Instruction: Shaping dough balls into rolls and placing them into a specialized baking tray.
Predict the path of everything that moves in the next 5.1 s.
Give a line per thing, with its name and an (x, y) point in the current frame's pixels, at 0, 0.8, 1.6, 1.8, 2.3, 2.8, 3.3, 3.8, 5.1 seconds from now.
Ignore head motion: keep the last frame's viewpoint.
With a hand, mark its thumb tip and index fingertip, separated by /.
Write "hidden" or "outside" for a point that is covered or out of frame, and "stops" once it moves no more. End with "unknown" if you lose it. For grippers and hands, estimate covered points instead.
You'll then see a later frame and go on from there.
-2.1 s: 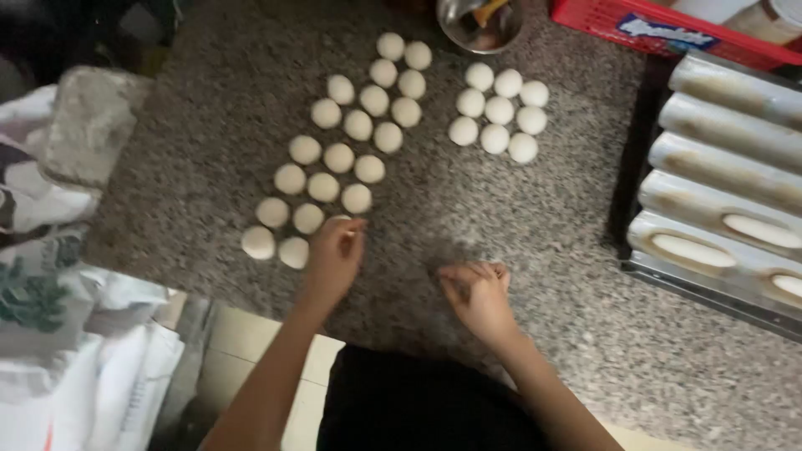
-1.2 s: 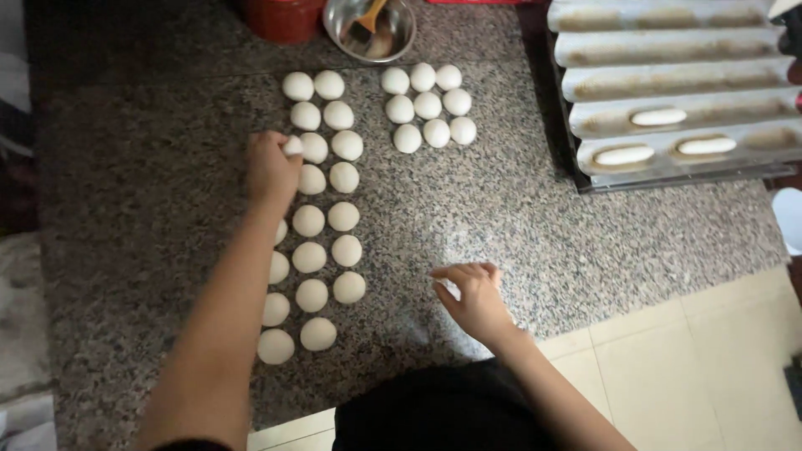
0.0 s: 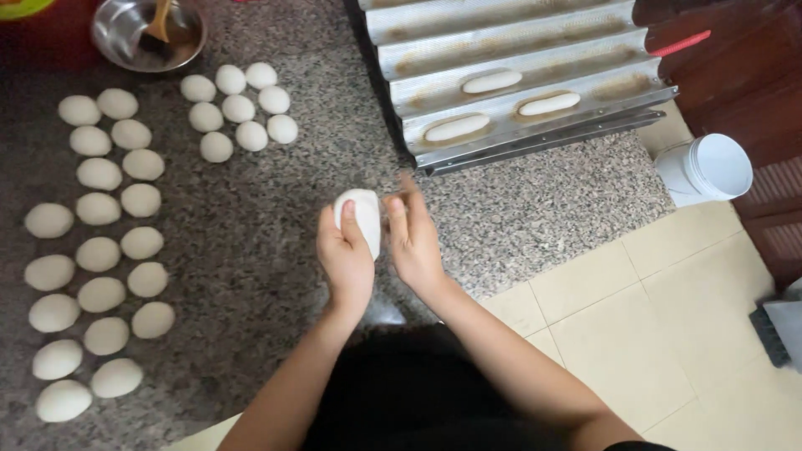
white dough piece: (358, 220) (419, 248) (358, 237) (361, 231) (354, 225) (354, 225) (364, 233) stops
left hand: (347, 206)/(350, 211) (382, 219)/(414, 228) (322, 254)/(322, 243) (347, 222)/(342, 214) (379, 253)/(360, 224) (372, 250)/(362, 226) (370, 228)/(372, 248) (353, 242)/(369, 260) (381, 264)/(372, 239)
right hand: (394, 203)/(397, 186) (446, 207)/(389, 234) (390, 279)/(367, 278) (378, 230)/(357, 212) (381, 247)/(366, 220) (378, 247)/(364, 221) (390, 205)/(384, 213) (408, 203)/(389, 228) (395, 259)/(380, 235)

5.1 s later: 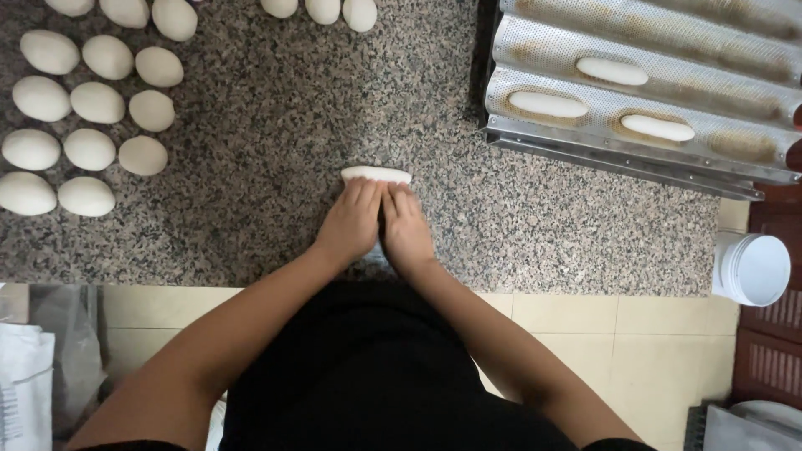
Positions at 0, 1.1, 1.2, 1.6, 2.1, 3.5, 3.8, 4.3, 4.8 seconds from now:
white dough piece: (376, 175) (374, 180) (373, 184) (377, 193) hidden (382, 190) (389, 208) (403, 238) (429, 264)
left hand: (375, 212)/(379, 182) (367, 219)/(372, 187) (364, 221)/(371, 190) (366, 195)/(376, 183) (392, 238)/(369, 182) (402, 247)/(383, 170) (409, 161)/(389, 103) (368, 274)/(374, 236) (377, 262)/(382, 243)
right hand: (390, 213)/(388, 182) (387, 215)/(385, 184) (385, 222)/(383, 191) (392, 208)/(381, 196) (371, 220)/(376, 185) (372, 214)/(391, 171) (386, 141)/(414, 103) (394, 276)/(409, 227) (423, 259)/(421, 241)

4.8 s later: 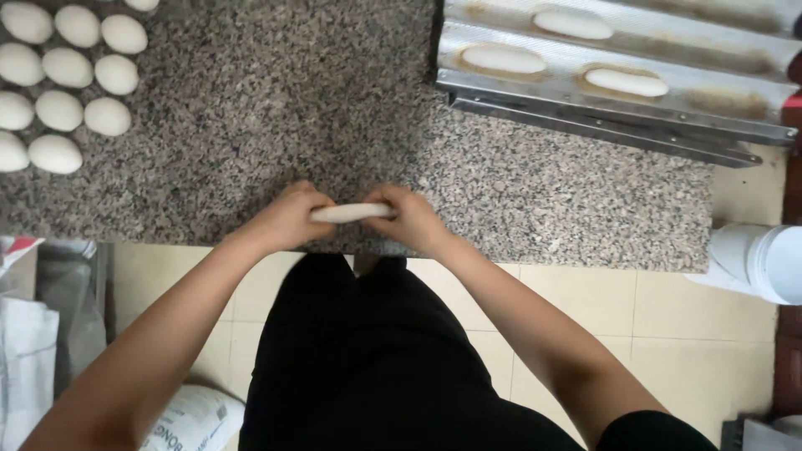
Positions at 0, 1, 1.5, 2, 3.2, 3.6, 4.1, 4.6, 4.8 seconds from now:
white dough piece: (352, 213) (789, 199) outside outside (586, 22) stops
left hand: (328, 228)/(334, 211) (651, 217)/(658, 198) (731, 118)/(742, 98) (703, 117)/(706, 99) (378, 245)/(369, 224) (205, 239)/(197, 216) (57, 78)/(78, 92) outside outside
right hand: (369, 222)/(368, 205) (671, 230)/(669, 207) (769, 126)/(762, 106) (766, 121)/(759, 109) (424, 196)/(413, 191) (273, 176)/(265, 165) (203, 65)/(196, 49) (261, 99)/(271, 94) (245, 100)/(254, 92)

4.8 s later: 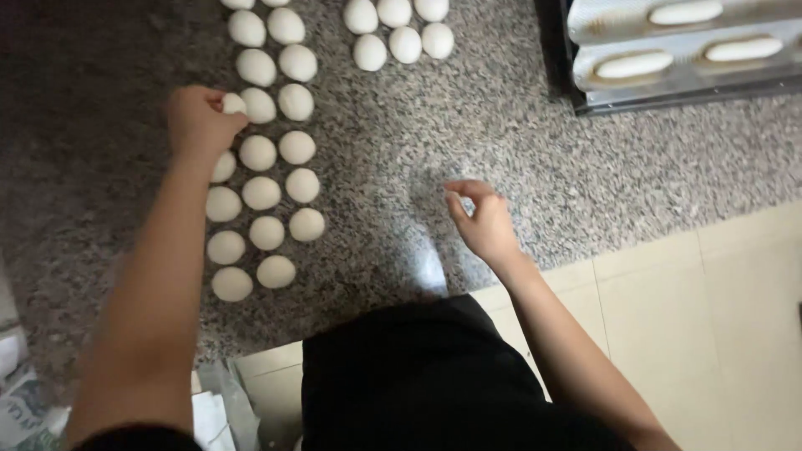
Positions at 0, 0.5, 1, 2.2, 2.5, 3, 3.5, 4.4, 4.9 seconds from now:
white dough piece: (232, 106) (455, 216) (489, 190) (454, 227) (493, 185) (462, 199) (459, 187) (460, 200) (463, 205)
left hand: (249, 130)/(234, 122) (468, 217)/(465, 201) (493, 202)/(486, 209) (424, 219)/(454, 216) (425, 244)/(430, 239) (430, 230)/(434, 220) (464, 216)/(458, 190) (471, 234)/(466, 205) (471, 241)/(468, 212)
right hand: (450, 197)/(450, 186) (472, 188)/(454, 210) (504, 186)/(491, 197) (495, 203)/(447, 235) (505, 198)/(493, 190) (494, 269)/(472, 264) (485, 216)/(471, 185) (478, 233)/(471, 206) (481, 239)/(475, 213)

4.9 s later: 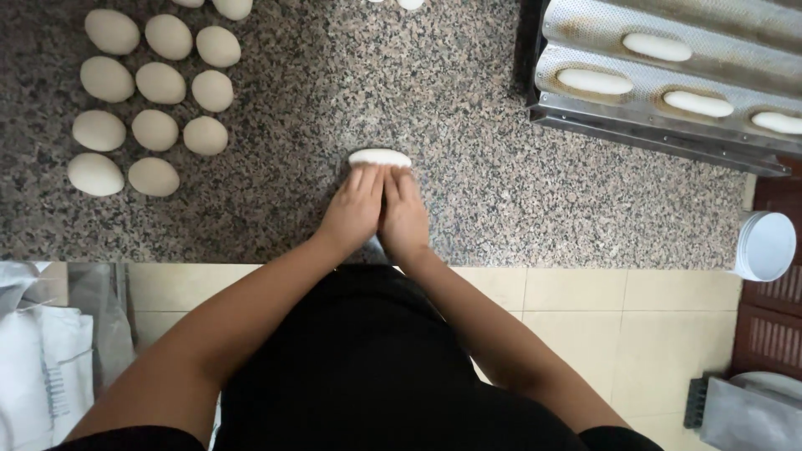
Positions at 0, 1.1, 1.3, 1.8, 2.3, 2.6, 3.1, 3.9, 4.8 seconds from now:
white dough piece: (380, 159) (373, 167) (375, 173) hidden hidden hidden hidden (374, 228) (520, 226)
left hand: (376, 197)/(380, 166) (372, 206)/(375, 172) (372, 209)/(376, 179) (389, 211)/(373, 157) (397, 157)/(374, 103) (401, 128)/(377, 78) (400, 128)/(380, 76) (348, 236)/(359, 214) (507, 240)/(503, 226)
right hand: (386, 198)/(387, 168) (380, 207)/(382, 175) (381, 211)/(379, 188) (367, 205)/(379, 162) (380, 153)/(385, 112) (380, 121)/(396, 84) (380, 117)/(394, 77) (396, 241)/(395, 222) (544, 243)/(540, 212)

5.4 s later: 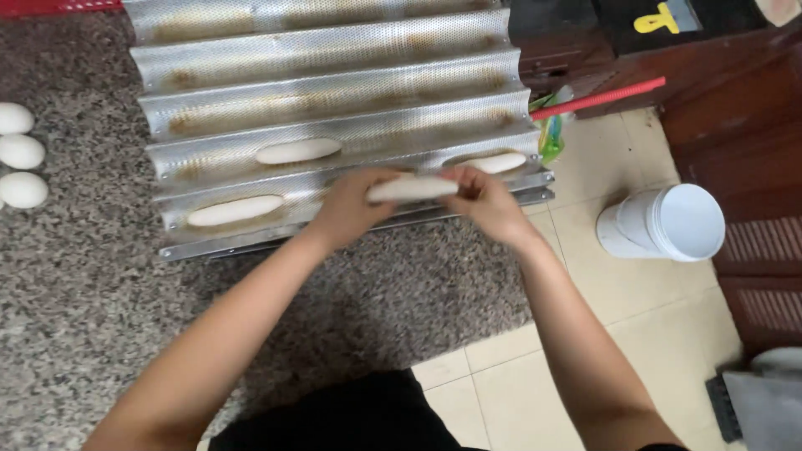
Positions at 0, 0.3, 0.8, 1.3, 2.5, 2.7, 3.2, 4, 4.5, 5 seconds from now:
white dough piece: (412, 189) (434, 136) stops
white dough piece: hidden hidden hidden outside outside outside outside (62, 388) outside (68, 382)
left hand: (395, 205)/(396, 177) (414, 151)/(417, 127) (375, 155)/(384, 140) (272, 264)/(273, 247) outside outside outside (30, 416)/(43, 391) outside outside
right hand: (446, 202)/(439, 179) (457, 140)/(455, 121) (471, 137)/(470, 115) (266, 252)/(263, 241) outside outside outside (63, 355)/(71, 366) (9, 358)/(25, 363) (116, 305)/(131, 329)

